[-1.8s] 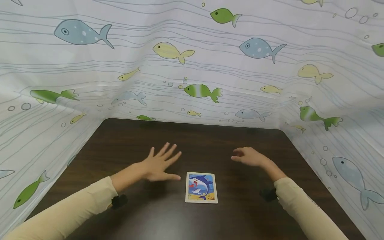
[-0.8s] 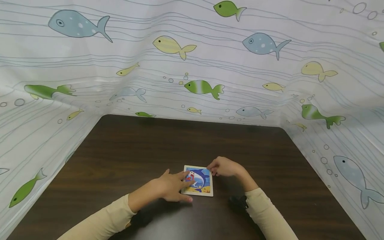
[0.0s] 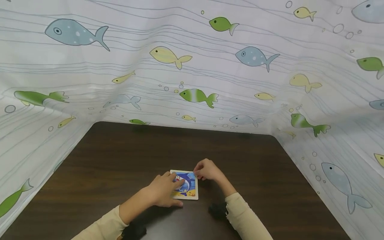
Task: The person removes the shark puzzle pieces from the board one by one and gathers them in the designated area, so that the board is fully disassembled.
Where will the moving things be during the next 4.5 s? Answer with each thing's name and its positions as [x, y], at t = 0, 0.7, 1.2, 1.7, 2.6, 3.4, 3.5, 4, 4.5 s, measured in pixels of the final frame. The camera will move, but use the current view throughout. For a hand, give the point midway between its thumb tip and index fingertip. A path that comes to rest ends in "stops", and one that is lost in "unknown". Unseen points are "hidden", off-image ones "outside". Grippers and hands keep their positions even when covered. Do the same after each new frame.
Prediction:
blue water corner puzzle piece: [191, 175] [192, 173] [200, 175] stops
dark blue shark-back puzzle piece: [184, 175] [184, 175] [184, 175] [184, 175] [178, 173] [184, 171] [191, 170] [211, 171] [212, 174]
right hand: [191, 175] [193, 172] [199, 173] [193, 170] [180, 177] [186, 173] [191, 171] [213, 171] [215, 174]

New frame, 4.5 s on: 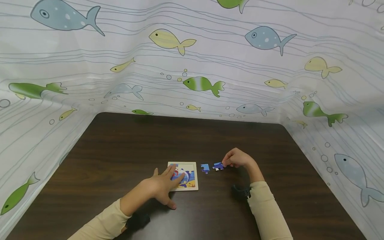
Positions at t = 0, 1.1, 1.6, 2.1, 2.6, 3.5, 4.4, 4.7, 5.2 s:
blue and white shark-snout corner puzzle piece: [174, 167] [174, 167] [174, 167] [173, 167] [173, 168] [174, 167] [192, 160] [225, 160] [234, 166]
right hand: [221, 165] [200, 161] [177, 166] [175, 166] [176, 166] [174, 166] [194, 162] [227, 162] [237, 167]

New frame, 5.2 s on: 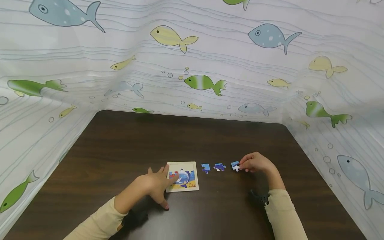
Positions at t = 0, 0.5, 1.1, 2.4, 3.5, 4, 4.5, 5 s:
blue shark-body edge puzzle piece: [191, 175] [191, 175] [191, 175] [190, 175] [238, 180] stops
right hand: [238, 167] [239, 167] [192, 169] [190, 173] [242, 177] [243, 178] [221, 169] [181, 168]

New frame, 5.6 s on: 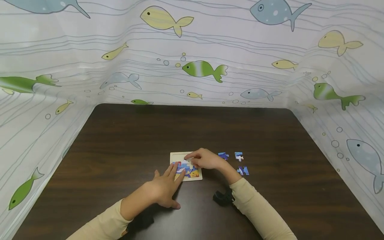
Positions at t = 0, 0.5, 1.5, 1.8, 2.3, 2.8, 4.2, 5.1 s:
blue and white four-tab puzzle piece: [186, 165] [186, 164] [213, 157] [228, 169] stops
blue and red shark-mouth puzzle piece: [178, 165] [178, 165] [178, 165] [178, 165] [178, 165] [178, 165] [177, 164] [211, 171]
right hand: [184, 161] [184, 162] [214, 154] [229, 166] [229, 168] [198, 161] [177, 164] [212, 169]

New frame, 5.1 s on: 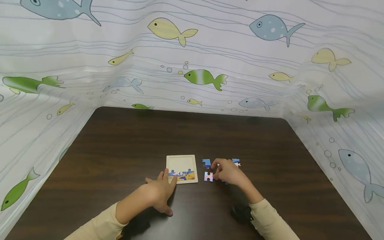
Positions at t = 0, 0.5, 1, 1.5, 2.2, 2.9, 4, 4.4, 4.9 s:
yellow sand corner puzzle piece with orange marking: [190, 176] [190, 176] [190, 176] [190, 176] [217, 171] [246, 191] [244, 193] stops
right hand: [210, 175] [209, 176] [188, 169] [187, 172] [216, 168] [244, 190] [193, 171] [182, 175] [182, 178]

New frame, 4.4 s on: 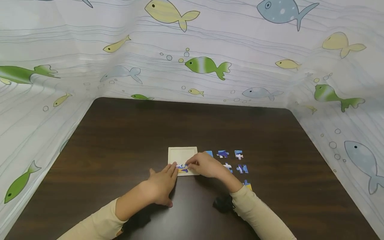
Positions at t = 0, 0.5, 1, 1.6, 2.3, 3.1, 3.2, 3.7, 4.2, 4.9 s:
blue and yellow shark-tail puzzle piece: [184, 169] [184, 169] [187, 167] [227, 183] [230, 186] stops
blue and yellow sand corner puzzle piece: [177, 169] [177, 169] [177, 169] [177, 169] [177, 169] [177, 169] [177, 169] [172, 169] [172, 169] [209, 183]
left hand: [172, 190] [173, 190] [173, 189] [173, 189] [172, 188] [171, 177] [170, 176] stops
right hand: [184, 167] [184, 170] [189, 166] [230, 182] [235, 184] [187, 164] [179, 164] [171, 166] [170, 166] [209, 182]

